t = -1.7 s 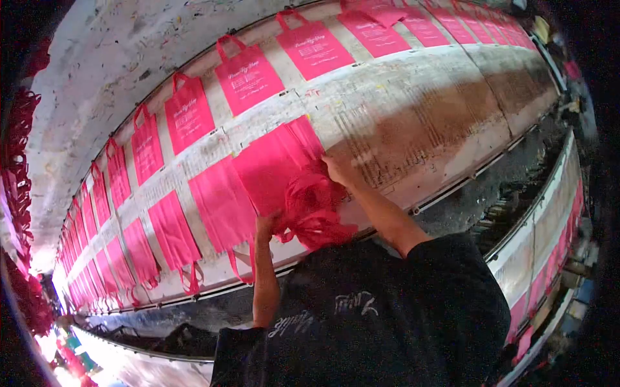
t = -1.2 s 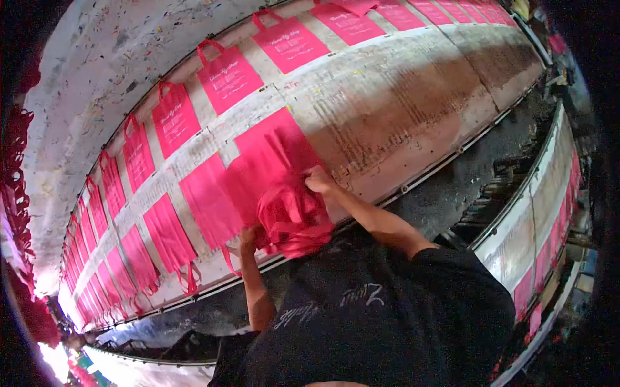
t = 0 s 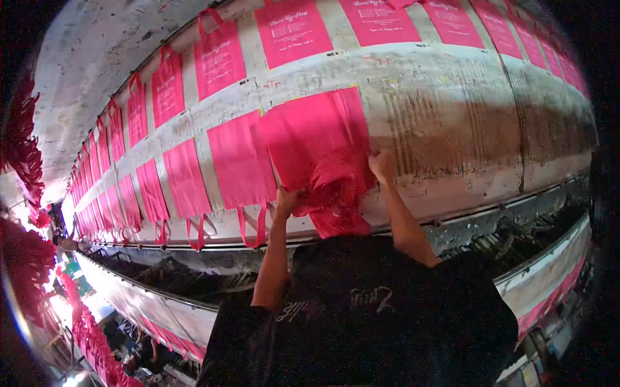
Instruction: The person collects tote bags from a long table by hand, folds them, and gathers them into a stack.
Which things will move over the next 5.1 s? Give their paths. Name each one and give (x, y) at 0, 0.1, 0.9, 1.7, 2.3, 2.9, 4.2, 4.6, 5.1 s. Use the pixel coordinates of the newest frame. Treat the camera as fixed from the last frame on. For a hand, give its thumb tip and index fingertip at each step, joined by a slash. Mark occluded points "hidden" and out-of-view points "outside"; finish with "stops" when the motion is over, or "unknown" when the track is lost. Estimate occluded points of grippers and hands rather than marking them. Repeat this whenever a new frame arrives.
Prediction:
stack of pink tote bags: (316, 150) (315, 150) (306, 168) (421, 134) (417, 134) (426, 135) (495, 131) (496, 131) (487, 129)
left hand: (302, 191)/(296, 181) (302, 191)/(298, 183) (280, 188)/(291, 188) (398, 168)/(396, 163) (412, 173)/(399, 164) (419, 171)/(407, 161) (490, 162)/(481, 152) (497, 162)/(488, 152) (465, 158)/(458, 150)
right hand: (370, 154)/(378, 164) (372, 150)/(379, 163) (362, 166)/(359, 153) (463, 145)/(465, 144) (455, 151)/(458, 153) (467, 137)/(464, 136) (514, 134)/(515, 136) (513, 134)/(514, 137) (514, 132)/(511, 126)

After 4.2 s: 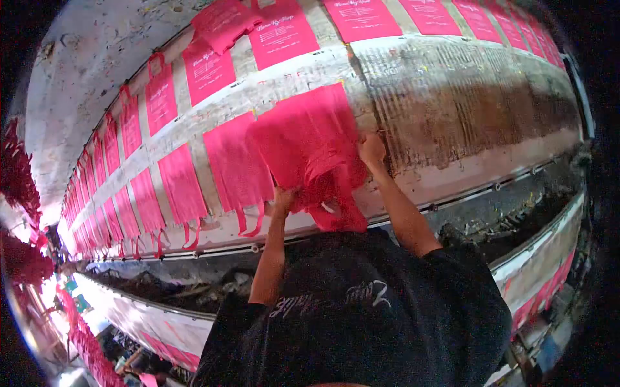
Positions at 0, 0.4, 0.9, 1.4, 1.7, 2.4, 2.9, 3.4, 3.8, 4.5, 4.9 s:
stack of pink tote bags: (308, 148) (306, 149) (308, 145) (313, 169) (370, 127) (392, 130) (399, 133) (399, 132) (404, 125) (399, 132) (399, 132)
left hand: (298, 186)/(293, 176) (302, 185)/(295, 176) (296, 182)/(288, 174) (290, 209)/(290, 202) (346, 176)/(349, 170) (398, 166)/(387, 161) (398, 171)/(386, 161) (401, 170)/(388, 163) (400, 161)/(377, 159) (333, 136)/(311, 131) (332, 134)/(311, 130)
right hand: (362, 140)/(368, 141) (360, 140)/(367, 143) (354, 138)/(353, 131) (349, 176)/(347, 164) (438, 131)/(434, 125) (439, 124)/(443, 127) (450, 132)/(454, 135) (447, 128)/(451, 129) (444, 118)/(447, 114) (317, 112)/(310, 110) (315, 114)/(307, 114)

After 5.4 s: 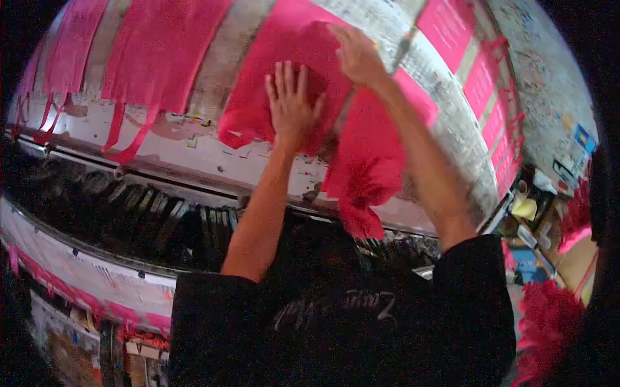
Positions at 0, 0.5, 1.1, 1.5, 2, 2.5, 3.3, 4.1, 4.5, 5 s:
stack of pink tote bags: (375, 140) (371, 144) (366, 148) (444, 188) (434, 169) (429, 167) (429, 167) (427, 195) (462, 189) (446, 186)
left hand: (322, 92)/(303, 66) (338, 126)/(315, 109) (351, 154)/(336, 136) (408, 203)/(403, 188) (430, 200)/(429, 187) (424, 203)/(421, 193) (419, 195)/(413, 186) (408, 218)/(412, 206) (442, 207)/(441, 202) (435, 208)/(434, 198)
right hand: (337, 48)/(330, 27) (404, 157)/(406, 153) (393, 189)/(394, 176) (467, 241)/(474, 229) (441, 193)/(438, 190) (438, 195)/(435, 197) (440, 194)/(443, 188) (448, 223)/(452, 216) (470, 215)/(469, 212) (454, 209)/(454, 209)

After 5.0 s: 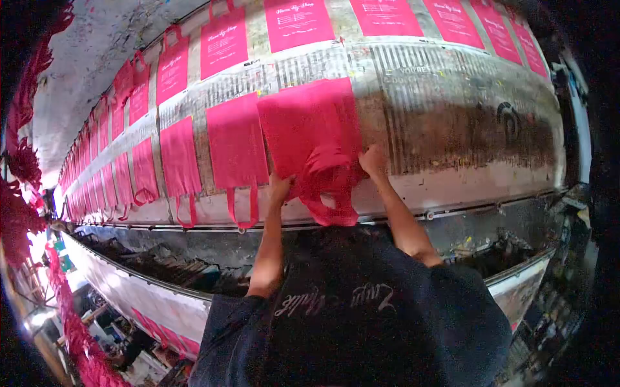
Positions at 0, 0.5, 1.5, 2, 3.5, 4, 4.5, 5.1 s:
stack of pink tote bags: (312, 137) (312, 131) (299, 153) (344, 175) (407, 117) (401, 126) (405, 135) (412, 132)
left hand: (293, 177)/(284, 166) (294, 168)/(284, 155) (275, 190)/(279, 184) (333, 196)/(323, 189) (393, 148)/(378, 150) (398, 156)/(384, 152) (388, 166)/(377, 162) (408, 167)/(394, 158)
right hand: (360, 151)/(369, 152) (359, 148)/(368, 151) (352, 144)/(351, 142) (376, 163)/(368, 163) (445, 130)/(444, 127) (439, 140)/(438, 137) (449, 141)/(450, 142) (452, 131)/(455, 136)

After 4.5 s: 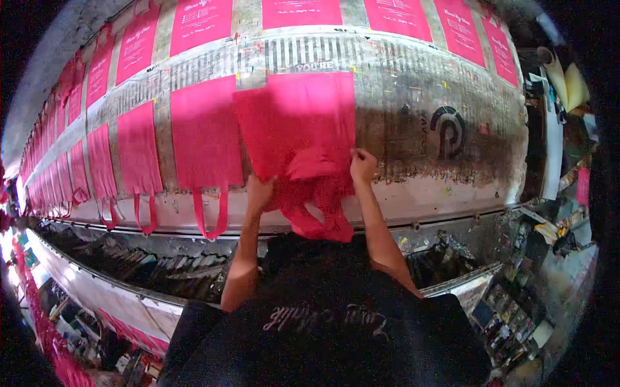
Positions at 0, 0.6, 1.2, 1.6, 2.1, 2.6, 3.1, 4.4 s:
stack of pink tote bags: (296, 143) (298, 142) (299, 144) (303, 170) (429, 144) (421, 127) (416, 143) (413, 133)
pink tote bag: (315, 92) (313, 83) (208, 133) stops
left hand: (274, 178)/(265, 172) (285, 184)/(271, 172) (282, 181)/(268, 172) (272, 208)/(279, 208) (385, 179)/(383, 176) (406, 154)/(385, 152) (412, 177)/(394, 164) (397, 172)/(385, 162)
right hand: (353, 151)/(355, 152) (355, 141)/(360, 146) (355, 140)/(360, 129) (350, 168)/(341, 165) (464, 155)/(460, 149) (452, 152)/(447, 150) (445, 150)/(441, 150) (447, 140)/(448, 141)

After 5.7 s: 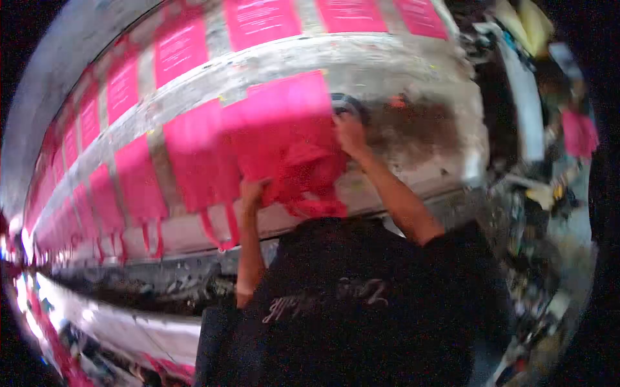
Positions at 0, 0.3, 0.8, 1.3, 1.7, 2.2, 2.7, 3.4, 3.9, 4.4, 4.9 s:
stack of pink tote bags: (283, 145) (278, 147) (361, 114) (386, 117) (382, 116) (384, 113) (384, 129) (389, 131) (390, 133) (384, 133) (389, 121)
pink tote bag: hidden hidden hidden hidden hidden hidden (383, 83) (396, 91) (390, 91) (385, 89) (392, 82)
left hand: (262, 181)/(258, 176) (251, 182)/(260, 183) (332, 167)/(325, 161) (381, 156)/(368, 146) (380, 155)/(366, 147) (396, 146)/(375, 138) (385, 163)/(365, 156) (399, 147)/(387, 145) (420, 141)/(389, 141) (380, 170)/(367, 172) (390, 160)/(375, 158)
right hand: (334, 124)/(333, 117) (319, 153)/(317, 155) (416, 135)/(413, 131) (418, 128)/(419, 130) (417, 131)/(419, 132) (414, 130)/(417, 131) (419, 130)/(420, 131) (419, 138)/(418, 137) (419, 127)/(417, 126) (416, 124)/(415, 126) (422, 117)/(424, 118)

